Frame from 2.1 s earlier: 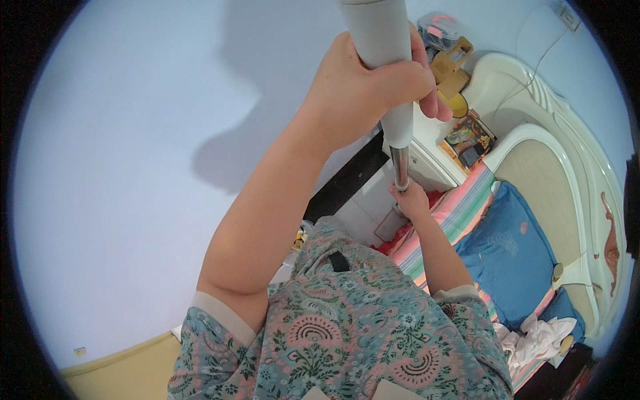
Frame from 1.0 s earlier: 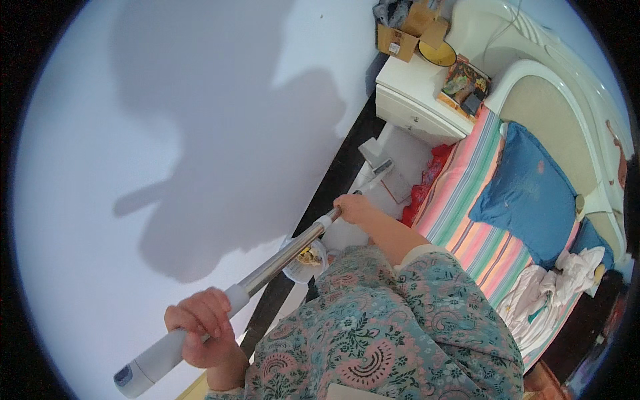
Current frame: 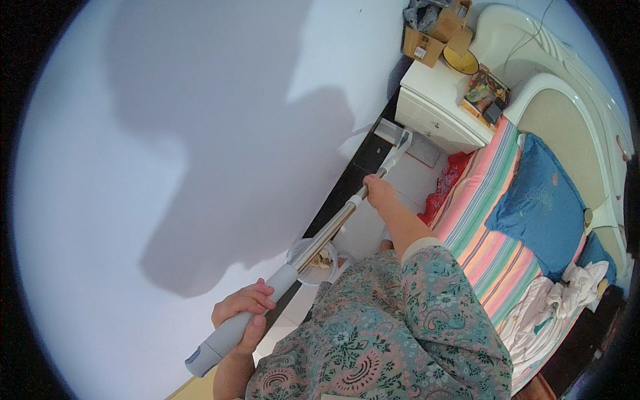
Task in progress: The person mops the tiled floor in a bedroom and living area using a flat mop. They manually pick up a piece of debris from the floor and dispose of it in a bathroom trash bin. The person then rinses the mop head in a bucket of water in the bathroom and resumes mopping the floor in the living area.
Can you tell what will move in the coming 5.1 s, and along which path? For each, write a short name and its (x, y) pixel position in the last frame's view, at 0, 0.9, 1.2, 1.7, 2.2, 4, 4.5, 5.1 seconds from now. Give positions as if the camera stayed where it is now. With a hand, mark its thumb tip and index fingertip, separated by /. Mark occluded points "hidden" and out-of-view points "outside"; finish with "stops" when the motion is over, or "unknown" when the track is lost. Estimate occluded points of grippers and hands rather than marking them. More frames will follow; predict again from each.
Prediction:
flat mop with gray and steel handle: (352, 203) (359, 255) (379, 216) (359, 217) (295, 299) (276, 313) (285, 335) (292, 335)
left hand: (262, 316)/(261, 308) (265, 393)/(256, 389) (288, 347)/(284, 345) (267, 355)/(257, 349) (206, 395)/(203, 387) outside/(186, 395) outside outside
right hand: (369, 191)/(367, 185) (370, 225)/(371, 216) (385, 200)/(383, 195) (368, 205)/(365, 202) (322, 268)/(320, 262) (311, 268)/(311, 260) (321, 286)/(326, 280) (321, 288)/(325, 282)

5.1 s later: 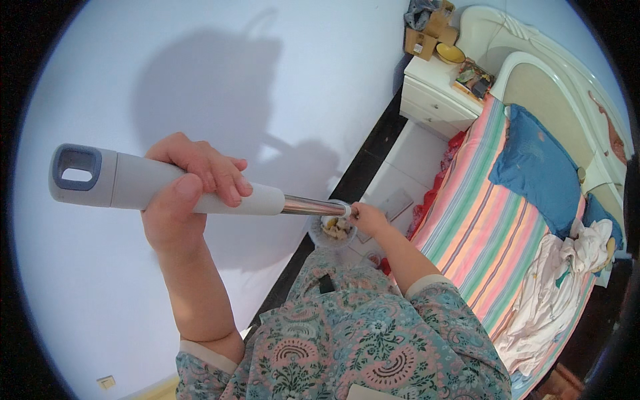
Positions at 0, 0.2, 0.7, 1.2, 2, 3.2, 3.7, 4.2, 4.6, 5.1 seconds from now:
flat mop with gray and steel handle: (338, 209) (341, 213) (364, 213) (360, 225) (320, 255) (214, 355) (248, 301) (245, 307) (209, 373) (204, 395)
left hand: (195, 181)/(198, 185) (190, 188)/(194, 191) (249, 168)/(242, 170) (229, 240)/(220, 229) outside outside (186, 398)/(185, 398) (190, 390)/(188, 391) outside outside
right hand: (350, 220)/(353, 215) (349, 220)/(351, 215) (361, 221)/(364, 209) (379, 234)/(386, 213) (335, 242)/(334, 237) (251, 341)/(249, 338) (296, 275)/(293, 269) (297, 273)/(291, 266) (248, 351)/(246, 346) (230, 386)/(228, 381)

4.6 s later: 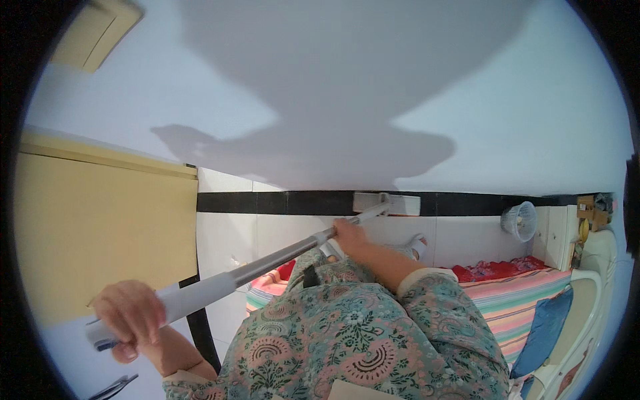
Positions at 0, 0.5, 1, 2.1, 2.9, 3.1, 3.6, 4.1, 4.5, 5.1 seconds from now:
flat mop with gray and steel handle: (320, 238) (228, 247) (329, 237) (395, 273) (246, 283) (217, 289) (271, 256) (269, 257) (230, 248) (202, 236)
left hand: (142, 351)/(131, 340) (91, 352)/(85, 350) (125, 312)/(122, 305) (241, 368)/(251, 363) (105, 326)/(101, 312) (94, 302)/(96, 285) (89, 294)/(95, 275) (103, 302)/(104, 289) (90, 264)/(93, 259) (53, 240)/(55, 231)
right hand: (333, 236)/(337, 229) (246, 246)/(249, 238) (337, 232)/(341, 225) (380, 260)/(396, 247) (338, 260)/(343, 244) (325, 253)/(332, 234) (324, 245)/(329, 239) (323, 248)/(326, 243) (297, 241)/(298, 239) (268, 233)/(269, 230)

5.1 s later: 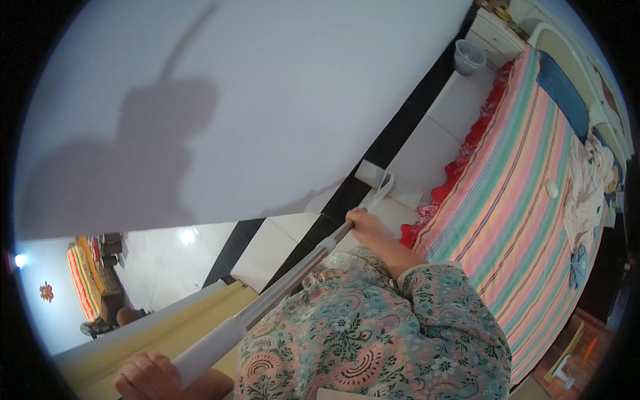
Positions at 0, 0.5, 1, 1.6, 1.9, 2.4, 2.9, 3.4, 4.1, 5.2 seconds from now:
flat mop with gray and steel handle: (327, 245) (379, 191) (276, 286) (230, 320) (267, 306) (224, 298) (173, 287) (201, 335) (313, 382) (164, 285)
left hand: outside (276, 319)/(258, 308) (156, 356)/(150, 347) (124, 371)/(121, 363) (153, 370)/(143, 357) (114, 328)/(113, 319) (78, 292)/(81, 285) (81, 313)/(81, 303) (226, 398)/outside (74, 280)/(76, 271)
right hand: (355, 223)/(352, 219) (380, 188)/(380, 180) (308, 255)/(312, 248) (271, 286)/(272, 283) (302, 273)/(303, 269) (269, 274)/(269, 270) (212, 269)/(214, 266) (242, 313)/(242, 310) (334, 348)/(345, 349) (195, 262)/(200, 262)

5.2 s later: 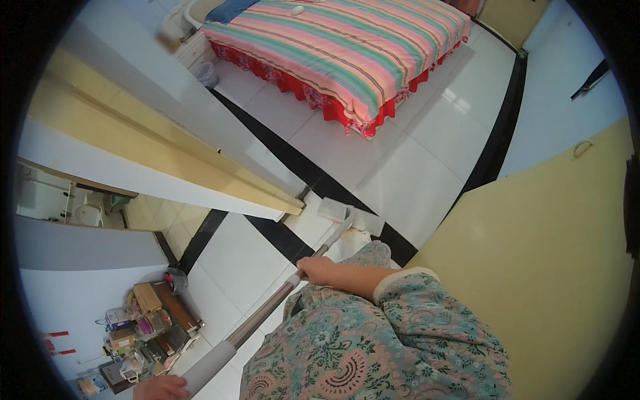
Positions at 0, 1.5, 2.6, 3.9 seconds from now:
flat mop with gray and steel handle: (293, 281) (388, 247) (314, 292) (309, 277)
left hand: outside/(172, 393) (296, 348)/(296, 338) outside/(197, 389) outside/(228, 390)
right hand: (304, 276)/(305, 269) (388, 240)/(389, 228) (332, 268)/(333, 263) (325, 255)/(325, 249)

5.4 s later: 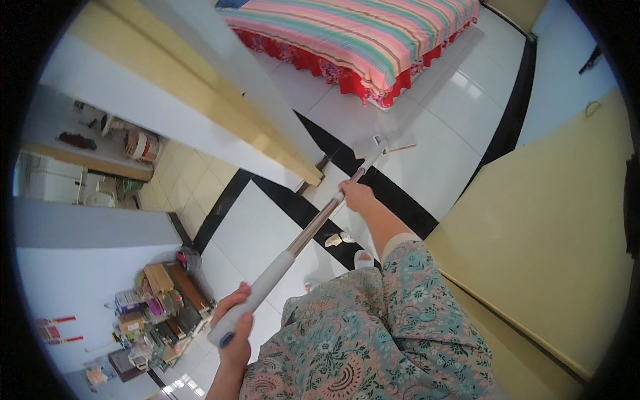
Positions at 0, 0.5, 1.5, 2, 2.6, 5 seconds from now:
flat mop with gray and steel handle: (338, 198) (370, 170) (249, 345) (231, 340) (251, 328) (283, 291)
left hand: (250, 316)/(243, 297) (263, 268)/(262, 242) outside/(155, 395) (116, 394)/(116, 387) outside/(131, 396) (159, 348)/(163, 345)
right hand: (348, 195)/(341, 189) (366, 178)/(365, 166) (283, 312)/(284, 307) (261, 301)/(259, 296) (259, 288)/(262, 285) (341, 318)/(344, 312)

